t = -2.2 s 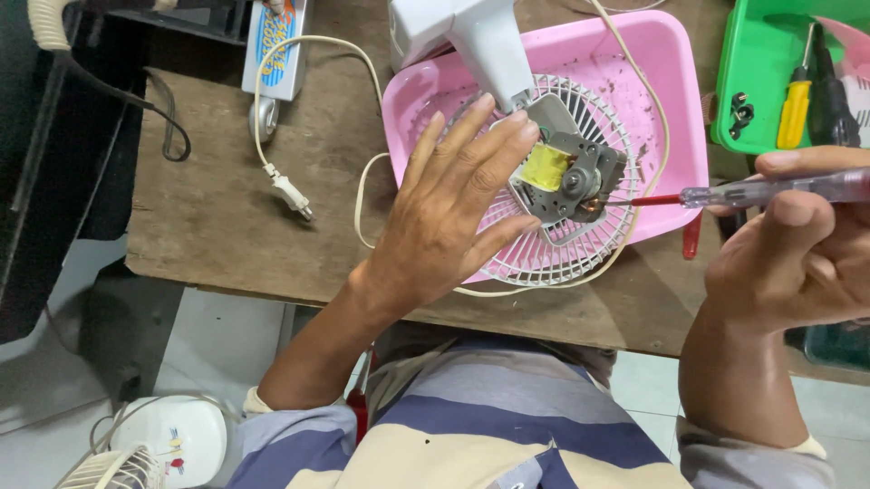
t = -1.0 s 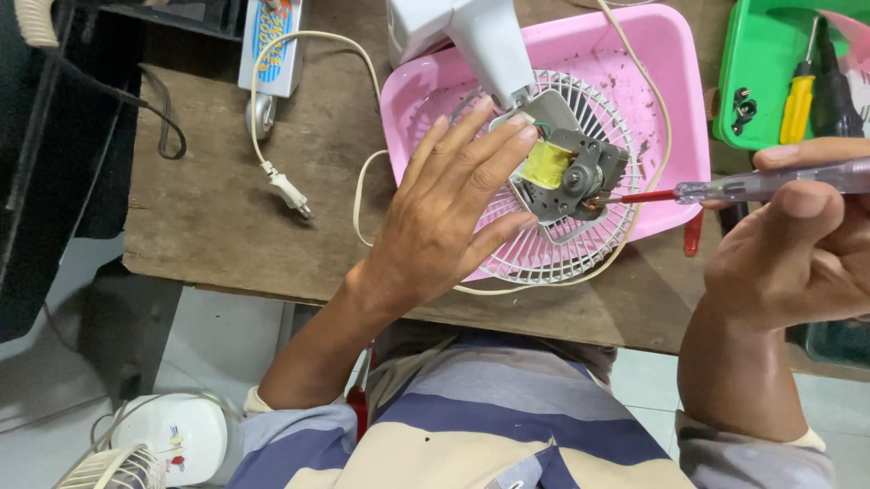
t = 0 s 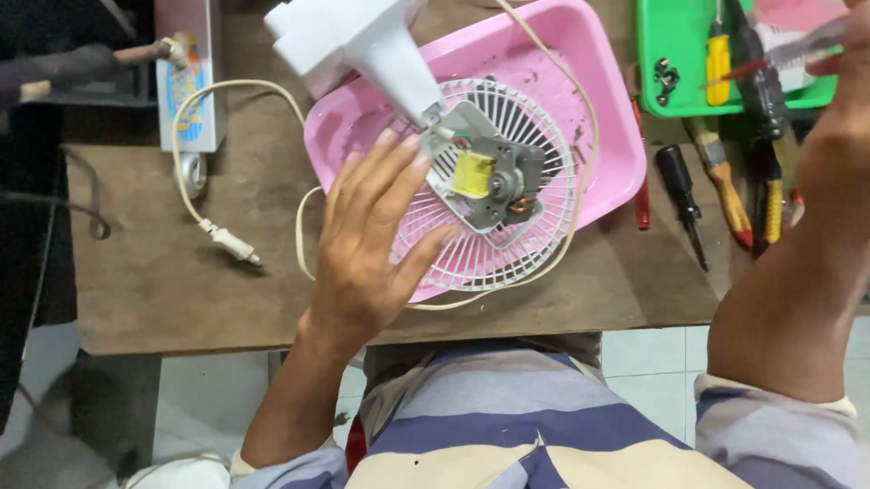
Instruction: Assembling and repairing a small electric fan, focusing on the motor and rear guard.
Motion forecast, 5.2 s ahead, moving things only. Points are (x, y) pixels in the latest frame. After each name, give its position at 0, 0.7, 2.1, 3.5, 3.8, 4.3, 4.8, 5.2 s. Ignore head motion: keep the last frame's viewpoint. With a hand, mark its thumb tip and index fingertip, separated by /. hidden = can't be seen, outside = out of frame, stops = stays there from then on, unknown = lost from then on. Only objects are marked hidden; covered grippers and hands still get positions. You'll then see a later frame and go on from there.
clear-handled tester screwdriver with red shaft: (782, 56) (714, 48) (706, 51) stops
fan motor with yellow coil: (496, 182) (496, 182) (506, 161) (505, 186) (502, 187) (511, 186) stops
left hand: (455, 229)/(423, 166) (439, 217)/(431, 183) (419, 146)/(410, 118) (397, 121)/(412, 135) (427, 130)/(420, 135) (422, 127)/(443, 136) (412, 122)/(408, 137) (433, 117)/(429, 147)
right hand: (866, 40)/(839, 8) (714, 90)/(730, 80) (512, 211)/(515, 112) (505, 238)/(515, 145) (507, 236)/(516, 146) (509, 235)/(524, 143) stops

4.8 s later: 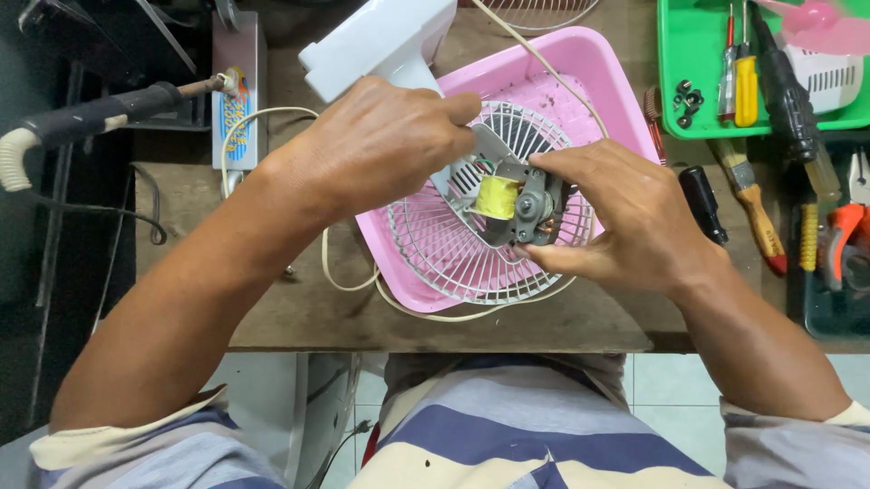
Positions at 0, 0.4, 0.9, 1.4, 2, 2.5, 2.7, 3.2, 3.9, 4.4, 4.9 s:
left hand: (430, 142)/(426, 156) (450, 137)/(445, 165) (420, 125)/(428, 130) (452, 154)/(449, 163) (453, 131)/(444, 136) (447, 125)/(458, 132) (477, 111)/(476, 126) (482, 127)/(482, 146) (445, 165)/(409, 169) (446, 157)/(417, 167) (424, 154)/(420, 171)
right hand: (516, 248)/(534, 162) (518, 253)/(536, 162) (517, 255)/(535, 165) (518, 257)/(538, 165) (521, 257)/(533, 165) (519, 257)/(531, 165) (520, 255)/(532, 165) (525, 255)/(536, 166) (523, 258)/(534, 163) (522, 259)/(535, 163) (523, 280)/(533, 159)

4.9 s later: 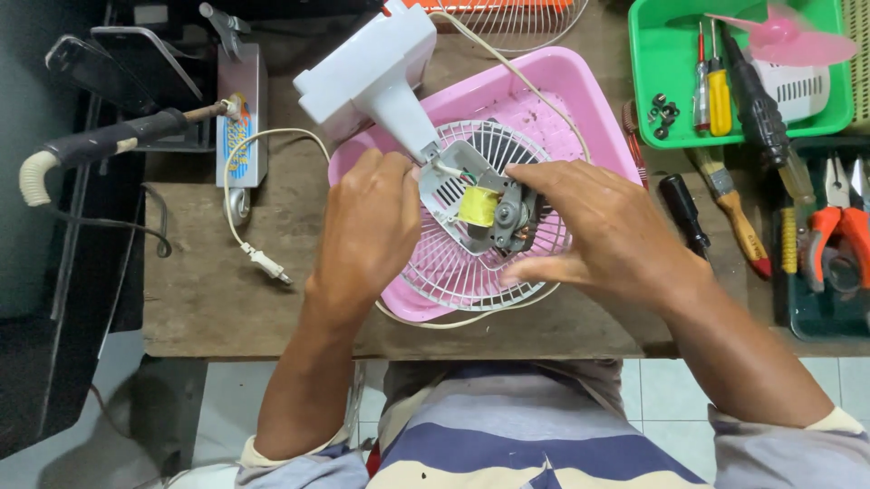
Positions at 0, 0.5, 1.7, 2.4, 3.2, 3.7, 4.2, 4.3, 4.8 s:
left hand: (411, 170)/(409, 186) (411, 190)/(408, 172) (451, 238)/(419, 202) (450, 238)/(419, 198) (326, 281)/(351, 310) (514, 479)/(631, 384) (376, 269)/(340, 231) (401, 268)/(363, 231) (443, 257)/(396, 222)
right hand: (506, 286)/(511, 171) (470, 149)/(462, 141) (476, 150)/(497, 153) (471, 142)/(508, 143) (674, 146)/(644, 184) (644, 449)/(608, 325) (623, 213)/(625, 196) (603, 210)/(603, 189) (566, 199)/(569, 161)

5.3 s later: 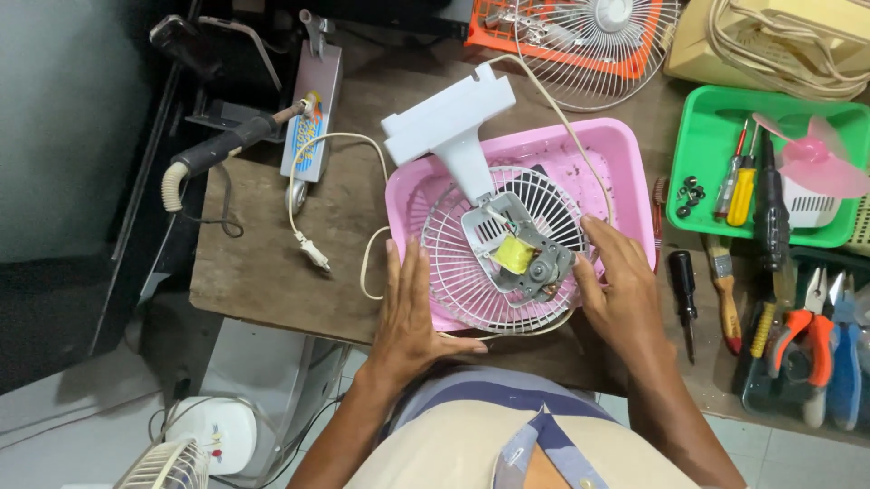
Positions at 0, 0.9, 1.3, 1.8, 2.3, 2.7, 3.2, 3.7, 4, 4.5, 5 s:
small white fan body with rear guard: (489, 213) (489, 213) (487, 212) (498, 198) stops
red toothbrush: (659, 231) (659, 231) (659, 231) (659, 231) (659, 231) (659, 231) (659, 231) (659, 231) (659, 231) (703, 297) (578, 340)
left hand: (488, 350)/(425, 251) (426, 188)/(357, 133) (426, 158)/(393, 116) (447, 133)/(429, 91) (450, 135)/(416, 76) (305, 204)/(341, 251) (340, 246)/(355, 277) (387, 260)/(375, 241) (433, 256)/(429, 239) (507, 301)/(507, 282) (477, 309)/(476, 292)
right hand: (576, 256)/(582, 222) (581, 281)/(588, 229) (536, 338)/(566, 235) (517, 331)/(578, 253) (517, 336)/(578, 259) (661, 327)/(630, 334) (750, 298)/(754, 300) (652, 287)/(669, 278) (656, 287)/(667, 286) (737, 332)/(753, 340) (643, 375)/(639, 350)

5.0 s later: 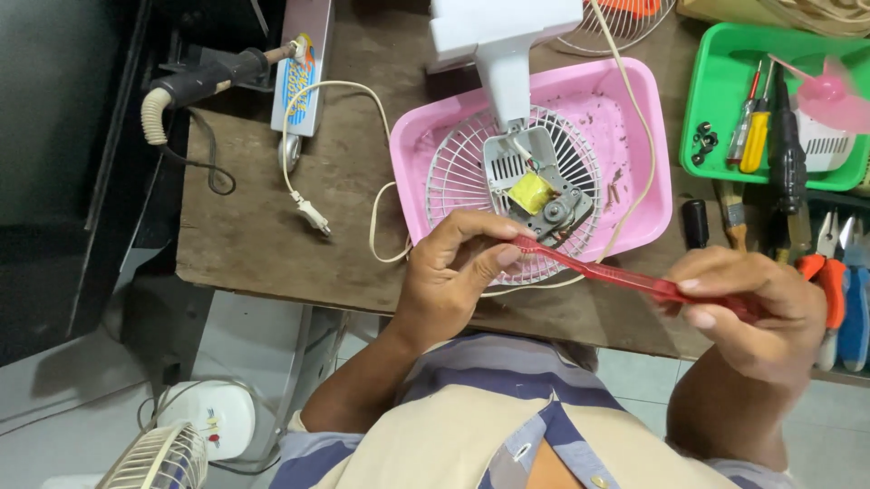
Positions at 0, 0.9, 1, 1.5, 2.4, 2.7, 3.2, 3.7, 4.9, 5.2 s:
red toothbrush: (625, 278) (556, 138) (542, 132) (555, 122) (575, 128) (596, 107) (607, 131) (603, 142) (591, 131) (591, 130)
left hand: (513, 252)/(512, 233) (543, 257)/(516, 186) (547, 248)/(513, 186) (543, 253)/(513, 186) (543, 253)/(512, 188) (542, 253)/(514, 187) (535, 253)/(514, 187) (539, 250)/(517, 187) (525, 250)/(490, 201) (526, 251)/(490, 201)
right hand: (690, 314)/(686, 287) (605, 141)/(591, 141) (598, 130)/(592, 145) (605, 117)/(593, 125) (634, 113)/(635, 161) (662, 114)/(653, 124) (623, 145)/(607, 124) (618, 158)/(601, 130) (597, 139)/(592, 120) (601, 148)/(586, 129)

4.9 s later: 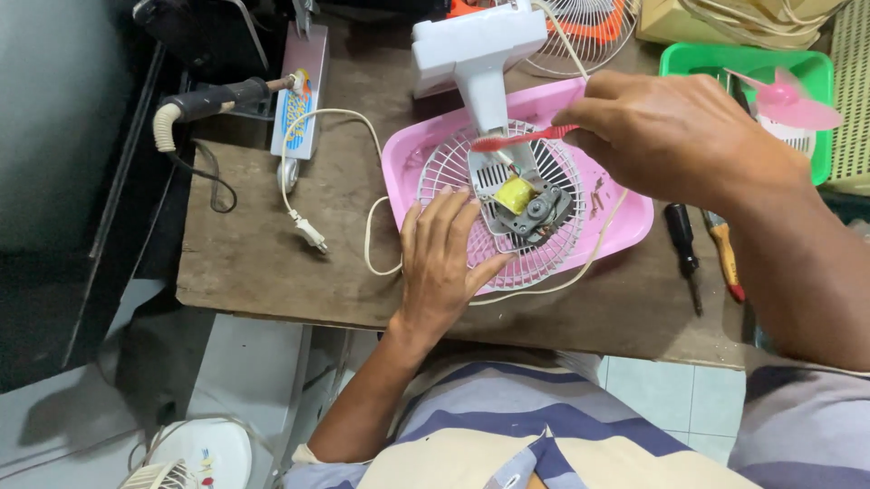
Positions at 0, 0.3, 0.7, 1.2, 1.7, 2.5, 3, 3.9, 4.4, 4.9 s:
red toothbrush: (560, 132) (560, 131) (585, 127) (620, 164) (661, 133) (572, 143) (545, 132) (549, 130) (571, 115) (573, 109)
left hand: (514, 254)/(476, 207) (514, 254)/(476, 206) (513, 253)/(474, 205) (514, 254)/(475, 204) (547, 258)/(517, 207) (541, 251)/(508, 196) stops
right hand: (567, 140)/(563, 126) (572, 148)/(558, 134) (602, 143)/(598, 115) (666, 160)/(620, 152) (686, 134)/(672, 125) (625, 148)/(620, 151) (604, 121)/(605, 148) (609, 126)/(597, 138) (591, 123)/(574, 105) (579, 117)/(564, 106)

